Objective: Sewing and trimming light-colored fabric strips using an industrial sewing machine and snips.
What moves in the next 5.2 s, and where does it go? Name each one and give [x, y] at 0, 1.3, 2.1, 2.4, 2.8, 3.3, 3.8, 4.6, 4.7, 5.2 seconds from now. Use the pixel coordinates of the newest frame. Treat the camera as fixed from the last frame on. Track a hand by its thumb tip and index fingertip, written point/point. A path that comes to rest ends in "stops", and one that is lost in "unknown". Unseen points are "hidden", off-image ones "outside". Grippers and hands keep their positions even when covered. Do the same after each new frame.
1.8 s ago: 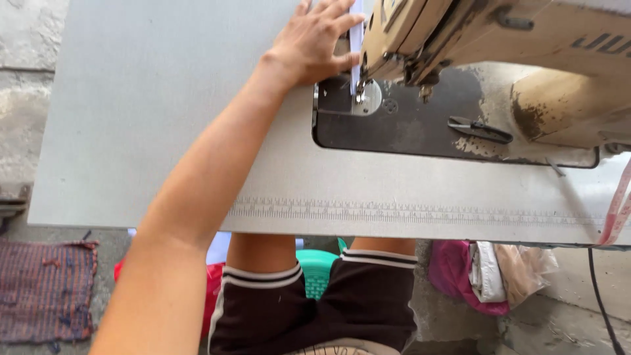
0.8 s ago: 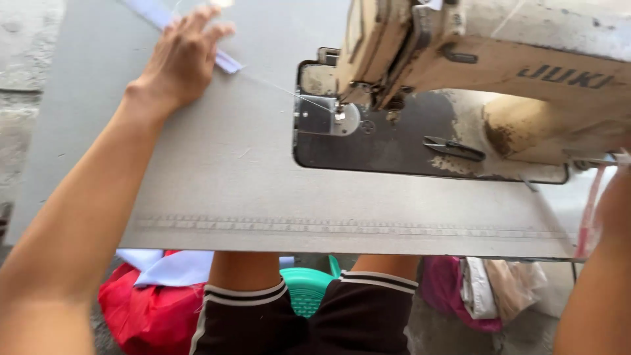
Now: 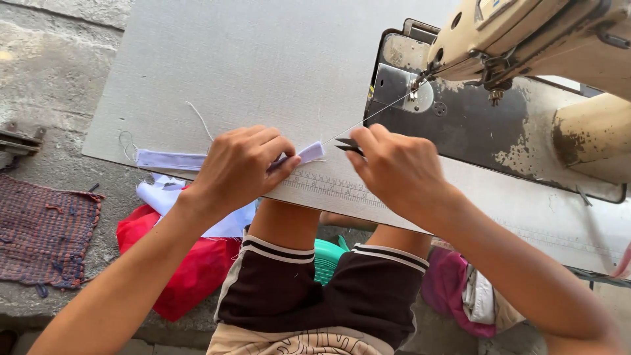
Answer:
light lavender fabric strip: [207, 162] [367, 116] [350, 168] [365, 186] [367, 201] [376, 202] [374, 206] stops
black thread snips: [355, 146] [417, 148] [444, 140] [446, 141] [434, 147] [438, 157] stops
left hand: [294, 155]/[287, 157] [359, 170]/[368, 178] [407, 124]/[395, 105] [416, 131]/[420, 110] [421, 150]/[445, 87] [422, 153]/[445, 90] [424, 162]/[444, 97] stops
right hand: [352, 154]/[357, 139] [405, 150]/[416, 146] [431, 139]/[440, 138] [432, 136]/[432, 139] [434, 147]/[430, 154] [440, 157]/[436, 159] [427, 159]/[428, 167] [432, 160]/[433, 167] [427, 160]/[429, 168] [432, 159]/[434, 171]

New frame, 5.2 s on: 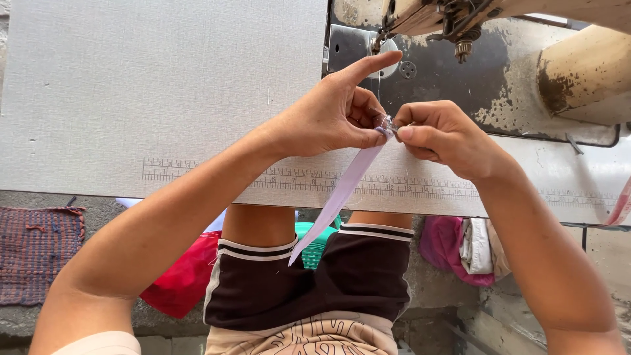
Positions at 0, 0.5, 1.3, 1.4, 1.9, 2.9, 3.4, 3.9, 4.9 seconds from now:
light lavender fabric strip: [339, 195] [351, 186] [421, 124] [413, 120] [396, 117] [388, 127] [384, 132] [375, 136] [320, 156]
black thread snips: [402, 131] [415, 117] [542, 74] [533, 79] [507, 100] [373, 154] [378, 159] [390, 136] [466, 137]
left hand: [386, 142]/[401, 54] [390, 130]/[401, 45] [359, 167]/[346, 178] [340, 161]/[313, 166] [126, 91]/[132, 54] [325, 154]/[314, 165] [322, 153]/[311, 166] [317, 149]/[306, 155] [368, 151]/[364, 160]
right hand: [397, 131]/[402, 144] [392, 121]/[393, 129] [507, 75]/[503, 94] [498, 84]/[497, 99] [484, 92]/[498, 86] [354, 149]/[362, 150] [363, 156]/[367, 159] [386, 140]/[377, 150] [465, 150]/[425, 150]

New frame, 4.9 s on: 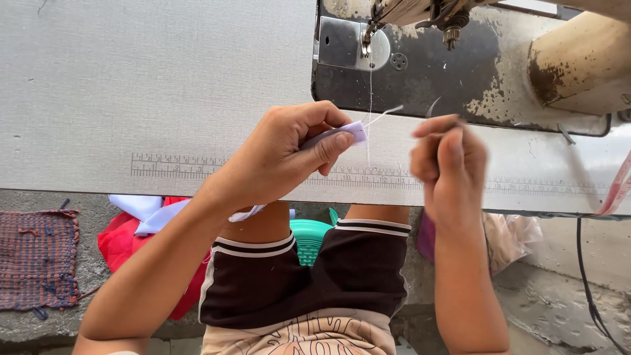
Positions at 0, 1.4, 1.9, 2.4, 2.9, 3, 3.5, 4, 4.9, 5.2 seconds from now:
light lavender fabric strip: [308, 146] [376, 109] [320, 98] [336, 121] [336, 152] [333, 150] [339, 143] [343, 138] [350, 180] [352, 179]
black thread snips: [456, 124] [508, 116] [507, 128] [507, 128] [498, 119] [490, 111] [378, 134] [384, 163] [380, 134] [369, 135]
left hand: [356, 139]/[353, 149] [285, 94]/[293, 86] [354, 159]/[357, 103] [280, 89]/[279, 59] [315, 121]/[327, 112] [309, 119]/[328, 123] [347, 123]/[353, 121] [350, 122]/[352, 118] [341, 216]/[356, 190] [343, 221]/[358, 186]
right hand: [454, 137]/[416, 139] [476, 104]/[474, 125] [393, 143]/[402, 106] [330, 229]/[373, 171] [490, 127]/[507, 109] [488, 126]/[496, 103] [366, 144]/[375, 129] [365, 175]/[377, 164] [367, 141]/[382, 130] [357, 138]/[368, 126]

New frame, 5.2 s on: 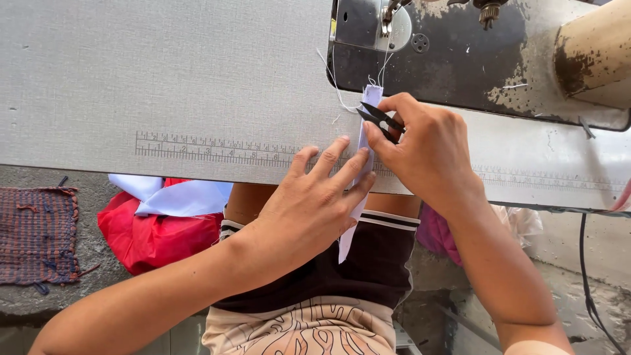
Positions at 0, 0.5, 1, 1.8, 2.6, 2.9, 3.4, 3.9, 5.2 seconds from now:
light lavender fabric strip: [363, 166] [364, 172] [365, 173] [364, 174] [369, 130] [370, 128] [310, 189] [341, 140] [334, 130]
black thread snips: [383, 119] [377, 113] [401, 122] [421, 99] [399, 117] [448, 101] [416, 121] [494, 89] [399, 152]
left hand: [351, 208]/[369, 173] [355, 208]/[371, 169] [353, 214]/[373, 174] [352, 214]/[374, 180] [354, 151]/[358, 151] [362, 159]/[360, 137] [360, 130]/[368, 123] [339, 137]/[345, 130] [347, 96]/[360, 66]
right hand: [369, 123]/[382, 110] [366, 116]/[382, 110] [383, 122]/[394, 121] [405, 97]/[412, 112] [395, 125]/[412, 120] [438, 103]/[443, 104] [387, 122]/[389, 106] [466, 80]/[453, 98] [368, 158]/[373, 137]

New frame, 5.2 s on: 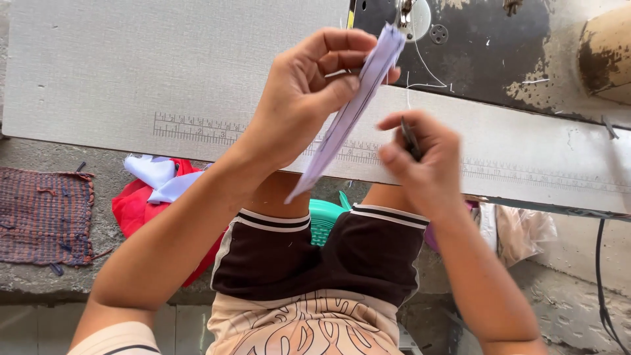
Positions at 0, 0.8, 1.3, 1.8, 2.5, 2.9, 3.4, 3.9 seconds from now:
light lavender fabric strip: [348, 114] [355, 126] [345, 104] [350, 119] [344, 109] [341, 82] [344, 111] [335, 167]
black thread snips: [411, 141] [411, 116] [376, 115] [382, 119] [377, 121] [370, 140] [384, 193] [390, 238]
left hand: [363, 81]/[377, 50] [366, 95]/[368, 97] [346, 80]/[343, 85] [346, 103]/[348, 104] [342, 85]/[338, 85] [334, 55]/[325, 38] [324, 34]/[331, 26] [410, 135]/[443, 75]
right hand: [380, 145]/[386, 126] [384, 105]/[390, 143] [366, 109]/[365, 111] [361, 110]/[363, 124] [357, 117]/[362, 123] [340, 137]/[350, 156] [358, 190]/[372, 209] [364, 238]/[373, 250]

